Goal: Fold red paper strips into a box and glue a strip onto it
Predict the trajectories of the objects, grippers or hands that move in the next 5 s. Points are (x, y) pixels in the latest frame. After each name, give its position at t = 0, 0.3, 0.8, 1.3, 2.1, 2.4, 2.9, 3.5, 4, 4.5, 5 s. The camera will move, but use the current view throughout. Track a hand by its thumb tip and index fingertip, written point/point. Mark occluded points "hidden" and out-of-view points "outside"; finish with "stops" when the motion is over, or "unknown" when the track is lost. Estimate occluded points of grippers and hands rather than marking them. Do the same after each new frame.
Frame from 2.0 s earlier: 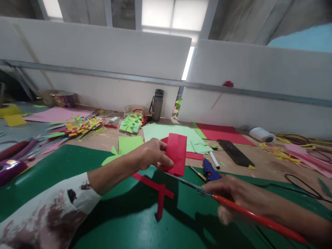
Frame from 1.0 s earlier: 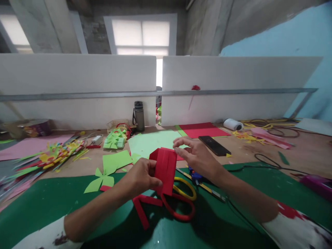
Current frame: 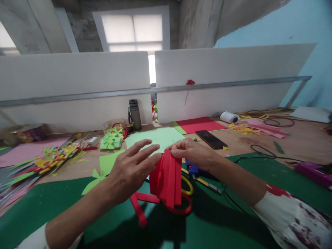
red folded paper box: (167, 178) (166, 194) (171, 216) (181, 230) (161, 177) (162, 181) (161, 187) (161, 188) (162, 188) (159, 188) (157, 182)
left hand: (153, 165)/(162, 158) (158, 176)/(170, 171) (166, 192)/(172, 195) (171, 215)/(188, 215) (149, 159)/(159, 158) (152, 163)/(163, 162) (155, 165)/(167, 163) (160, 170)/(168, 170) (159, 169)/(167, 171) (163, 170)/(167, 173) (159, 166)/(166, 168)
right hand: (169, 153)/(177, 160) (164, 165)/(172, 167) (161, 177)/(169, 179) (162, 181)/(168, 183) (170, 148)/(166, 148) (169, 159)/(163, 158) (173, 166)/(167, 170) (172, 166)/(168, 171) (174, 170)/(164, 167) (172, 167)/(165, 170) (168, 166)/(163, 168)

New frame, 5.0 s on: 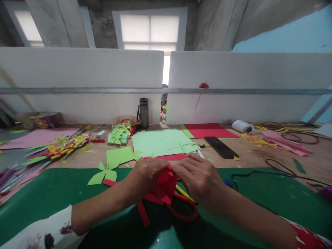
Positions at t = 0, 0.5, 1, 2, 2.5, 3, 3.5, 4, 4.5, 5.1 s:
red folded paper box: (165, 184) (166, 189) (169, 186) (171, 191) (170, 193) (169, 191) (170, 193) (171, 192) (168, 175) (167, 184)
left hand: (168, 169)/(174, 171) (167, 168)/(172, 176) (167, 168)/(174, 167) (168, 169)/(177, 169) (169, 173)/(179, 172) (167, 171)/(176, 170) (170, 171)/(181, 172) (167, 172)/(173, 171) (152, 155)/(155, 148) (163, 167)/(171, 171)
right hand: (178, 170)/(171, 171) (176, 169)/(172, 171) (179, 165)/(177, 171) (182, 170)/(178, 174) (182, 172)/(178, 179) (181, 174)/(174, 177) (183, 172)/(173, 172) (188, 181)/(178, 176) (192, 187)/(181, 181) (187, 183)/(178, 182)

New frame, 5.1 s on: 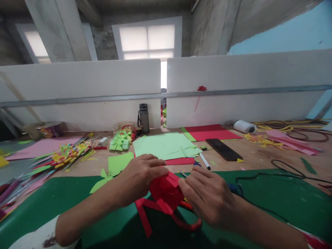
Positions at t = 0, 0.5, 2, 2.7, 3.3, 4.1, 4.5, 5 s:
red folded paper box: (167, 190) (170, 190) (174, 193) (172, 189) (173, 193) (175, 196) (175, 194) (175, 199)
left hand: (163, 172)/(171, 176) (169, 183)/(170, 191) (166, 185)/(166, 196) (166, 176)/(179, 172) (167, 177)/(179, 178) (170, 179)/(179, 180) (167, 177)/(176, 177) (170, 181)/(181, 184)
right hand: (186, 188)/(178, 187) (182, 189)/(172, 184) (183, 187)/(173, 189) (183, 170)/(176, 177) (182, 176)/(175, 176) (186, 179)/(181, 182) (185, 177)/(175, 178) (182, 173)/(179, 179)

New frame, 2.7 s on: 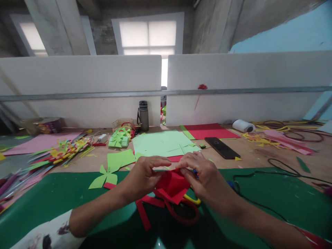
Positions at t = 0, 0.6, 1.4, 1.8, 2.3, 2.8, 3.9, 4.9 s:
red folded paper box: (172, 185) (172, 189) (174, 193) (174, 190) (174, 195) (170, 183) (169, 179) (169, 184)
blue hot glue gun: (230, 185) (230, 185) (230, 185) (230, 185) (230, 185) (207, 177) (204, 180) (204, 182)
left hand: (166, 173)/(179, 169) (167, 174)/(179, 174) (169, 176)/(178, 176) (166, 173)/(176, 174) (169, 177)/(180, 180) (164, 169)/(172, 162) (162, 167)/(170, 164) (162, 169)/(172, 168)
right hand: (182, 167)/(176, 173) (182, 173)/(175, 172) (185, 176)/(180, 179) (185, 174)/(174, 174) (181, 170)/(178, 176) (220, 180)/(216, 177) (210, 190)/(195, 167) (209, 192)/(193, 170)

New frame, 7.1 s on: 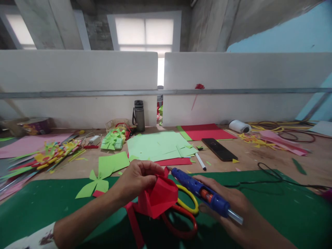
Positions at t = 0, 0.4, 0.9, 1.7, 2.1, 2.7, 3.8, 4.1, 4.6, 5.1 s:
red folded paper box: (158, 194) (158, 194) (157, 194) (158, 193) (161, 201) (166, 204) (169, 214) (170, 215) (168, 213) (161, 187)
blue hot glue gun: (200, 191) (201, 193) (203, 193) (212, 184) (243, 207) stops
left hand: (158, 183)/(166, 175) (158, 183)/(167, 175) (158, 182)/(166, 175) (161, 183)/(165, 174) (161, 183)/(167, 178) (163, 183)/(173, 181) (168, 190)/(179, 191) (169, 191)/(181, 194) (168, 194)/(177, 196) (161, 198)/(172, 193)
right hand: (208, 205)/(190, 179) (209, 207)/(191, 180) (209, 207)/(191, 180) (220, 190)/(206, 169) (222, 189)/(202, 175) (198, 191)/(186, 184) (185, 186)/(175, 191) (187, 199)/(175, 191) (188, 203)/(176, 199) (196, 219)/(176, 202)

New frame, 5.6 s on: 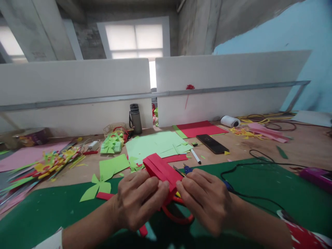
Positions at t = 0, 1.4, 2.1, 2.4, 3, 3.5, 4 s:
red folded paper box: (163, 176) (156, 164) (156, 168) (156, 168) (157, 168) (160, 169) (161, 169)
left hand: (160, 195)/(169, 188) (166, 172)/(160, 189) (163, 173)/(163, 202) (164, 173)/(164, 203) (167, 175)/(166, 205) (160, 165)/(153, 186) (157, 163)/(153, 193)
right hand: (188, 199)/(176, 193) (170, 173)/(177, 186) (175, 181)/(173, 187) (176, 182)/(175, 189) (169, 181)/(180, 189) (172, 177)/(177, 184) (173, 177)/(180, 185)

